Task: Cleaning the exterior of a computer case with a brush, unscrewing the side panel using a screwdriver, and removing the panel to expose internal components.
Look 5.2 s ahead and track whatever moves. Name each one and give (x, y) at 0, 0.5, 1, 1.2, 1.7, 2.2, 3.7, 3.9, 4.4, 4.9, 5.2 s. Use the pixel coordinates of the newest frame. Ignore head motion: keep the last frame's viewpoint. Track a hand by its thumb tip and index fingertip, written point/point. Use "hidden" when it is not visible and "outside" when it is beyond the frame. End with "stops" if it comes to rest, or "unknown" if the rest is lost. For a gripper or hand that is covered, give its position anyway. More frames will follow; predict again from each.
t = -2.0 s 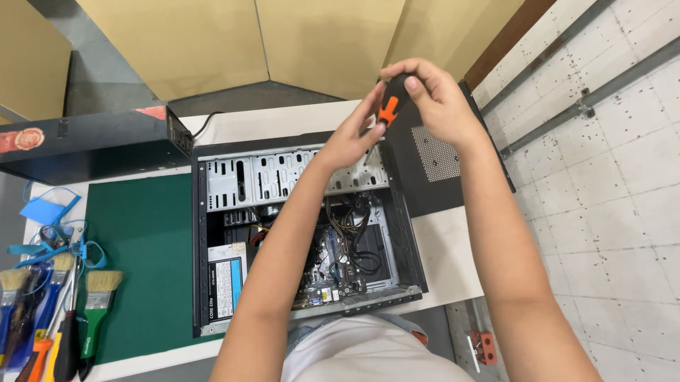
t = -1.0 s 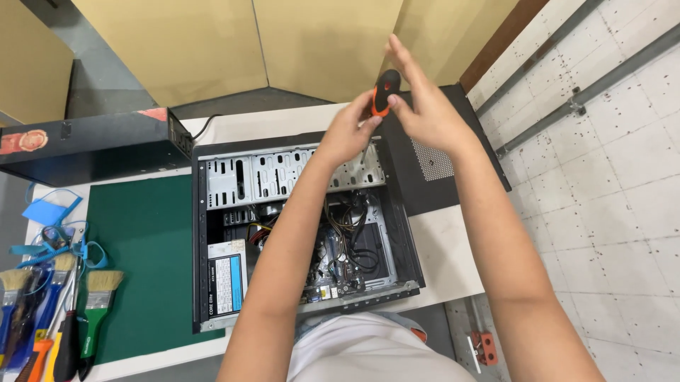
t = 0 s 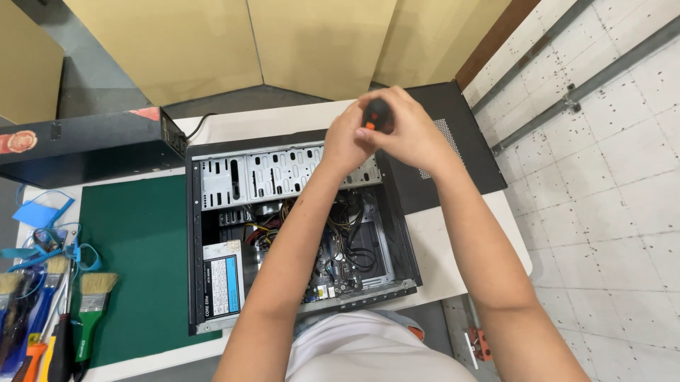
orange and black long screwdriver: (372, 123) (449, 115) (461, 137) (460, 137) (448, 139) (444, 144) (442, 148) (440, 148) (439, 149) (428, 131) (404, 127)
left hand: (383, 134)/(377, 108) (354, 165)/(357, 161) (354, 156)/(357, 156) (356, 156)/(360, 153) (354, 158)/(360, 158) (352, 166)/(356, 165) (348, 157)/(355, 158) (351, 157)/(356, 162) (357, 166)/(358, 163) (359, 148)/(366, 151) (360, 161)/(366, 160)
right hand: (362, 136)/(366, 90) (459, 106)/(482, 75) (476, 127)/(497, 102) (476, 127)/(497, 101) (459, 130)/(479, 104) (454, 135)/(474, 110) (450, 142)/(470, 116) (448, 142)/(468, 116) (446, 145)/(464, 119) (441, 124)/(465, 99) (409, 122)/(428, 93)

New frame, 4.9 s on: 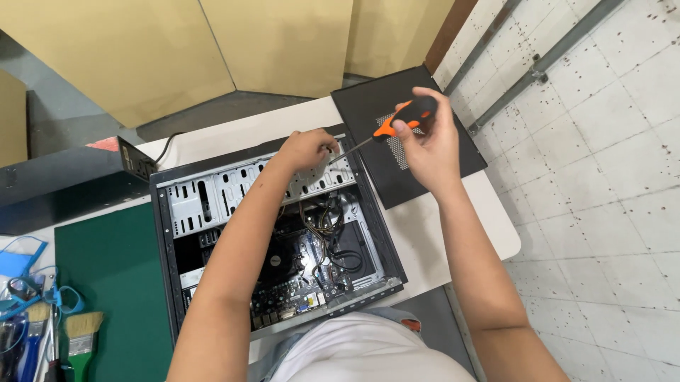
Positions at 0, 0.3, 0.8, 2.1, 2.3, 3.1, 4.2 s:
orange and black long screwdriver: (384, 129) (360, 128) (351, 125) (329, 125) (330, 121) (346, 123) (361, 107)
left hand: (327, 150)/(334, 152) (330, 163)/(336, 161) (331, 160)/(336, 158) (345, 135)/(338, 123) (347, 132)/(347, 106) (350, 142)/(344, 118) (338, 157)/(335, 136)
right hand: (396, 121)/(416, 91) (364, 122)/(378, 89) (355, 121)/(365, 86) (334, 140)/(319, 84) (332, 119)/(331, 64) (326, 126)/(353, 79) (361, 100)/(374, 70)

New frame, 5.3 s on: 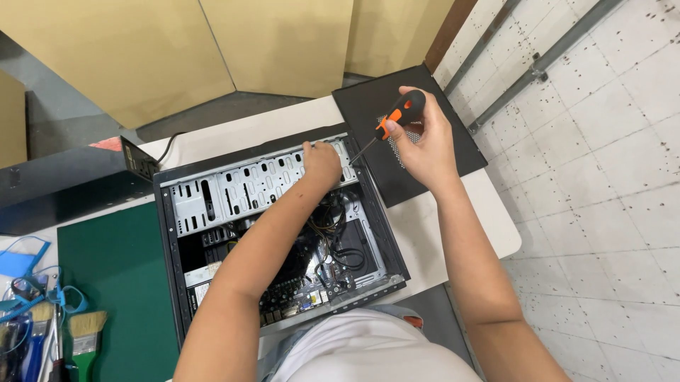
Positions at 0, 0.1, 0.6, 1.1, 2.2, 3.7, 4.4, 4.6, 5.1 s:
orange and black long screwdriver: (384, 128) (385, 129) (458, 152) (329, 238) (115, 373) (99, 373) stops
left hand: (333, 163)/(326, 161) (333, 162)/(326, 159) (303, 171)/(301, 166) (212, 328)/(208, 324) (58, 278)/(57, 278) (296, 258)/(295, 244) (350, 188)/(344, 197) stops
right hand: (387, 119)/(403, 88) (388, 121)/(405, 90) (491, 142)/(493, 141) (365, 253)/(345, 257) outside (348, 225)/(356, 220) (343, 208)/(347, 209) (344, 211)/(348, 215) (336, 216)/(352, 199)

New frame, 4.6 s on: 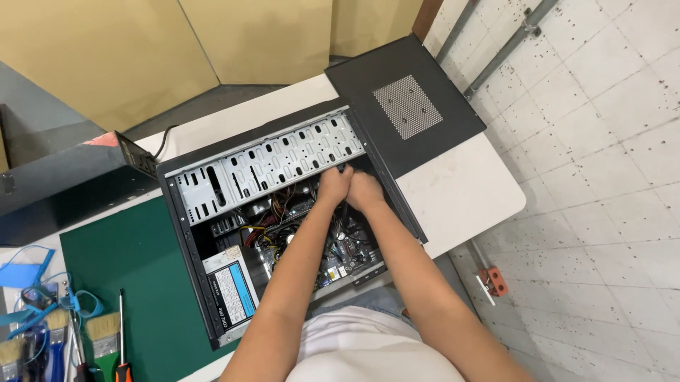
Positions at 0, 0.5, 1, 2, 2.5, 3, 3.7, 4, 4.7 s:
hard disk drive: hidden hidden hidden (346, 175) (347, 186) (354, 210) (92, 274) (145, 231) (171, 210)
black SATA data cable: hidden hidden hidden hidden hidden hidden (356, 218) (360, 232) (362, 236)
left hand: (351, 162)/(345, 171) (349, 163)/(344, 170) (352, 164)/(343, 173) (358, 184)/(339, 172) (357, 203)/(335, 182) (349, 240)/(341, 213) (100, 309)/(81, 284) (142, 255)/(149, 244) (152, 232)/(169, 217)
right hand: (346, 184)/(350, 188) (338, 190)/(352, 172) (343, 189)/(348, 185) (356, 195)/(359, 190) (357, 207)/(358, 195) (359, 202)/(362, 196) (356, 219)/(355, 215) (361, 233)/(361, 228) (359, 233)/(357, 230)

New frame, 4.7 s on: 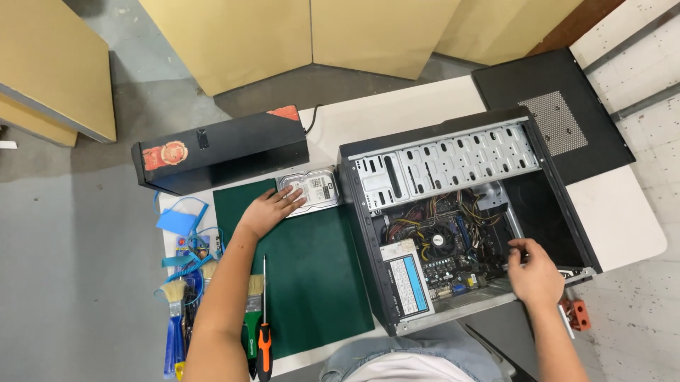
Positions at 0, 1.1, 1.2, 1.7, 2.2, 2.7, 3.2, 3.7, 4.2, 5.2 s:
black SATA data cable: (508, 255) (578, 220) (588, 222) (554, 245) (551, 246) hidden hidden hidden hidden (614, 258)
left hand: (286, 208)/(306, 198) (446, 262)/(444, 244) (446, 260)/(439, 243) (464, 274)/(471, 258) (438, 223)/(443, 224) (457, 251)/(444, 248) (474, 243)/(453, 215) (517, 238)/(497, 210) (467, 222)/(457, 211) (485, 302)/(471, 282)
right hand: (517, 253)/(510, 248) (618, 179)/(617, 170) (621, 190)/(618, 185) (557, 230)/(552, 225) (550, 230)/(547, 214) (470, 199)/(466, 205) (462, 201)/(459, 205) (515, 199)/(519, 200) (492, 231)/(490, 213) (569, 322)/(532, 306)

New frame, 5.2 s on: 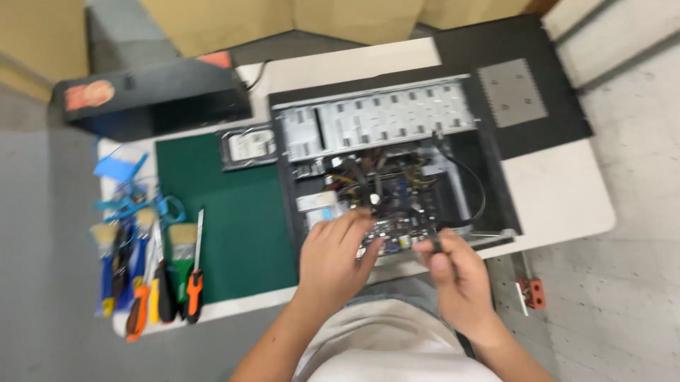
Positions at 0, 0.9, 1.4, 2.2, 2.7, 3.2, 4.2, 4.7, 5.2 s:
orange and black long screwdriver: (195, 276) (195, 276) (195, 276) (200, 278) (279, 307) (375, 369) (379, 351) stops
black SATA data cable: (480, 193) (173, 179) (192, 147) (191, 177) stops
left hand: (378, 246)/(368, 226) (196, 199)/(159, 169) (220, 164)/(169, 137) (212, 278)/(197, 277) (287, 309)/(268, 294) (341, 298)/(347, 280) (357, 273)/(357, 258) (357, 269)/(360, 259) (355, 267)/(363, 260)
right hand: (437, 259)/(415, 247) (263, 265)/(251, 246) (362, 258)/(362, 242) (335, 284)/(338, 245) (354, 294)/(344, 266) outside/(379, 353) (393, 362)/(374, 348) (375, 371)/(375, 341) (398, 380)/(385, 353)

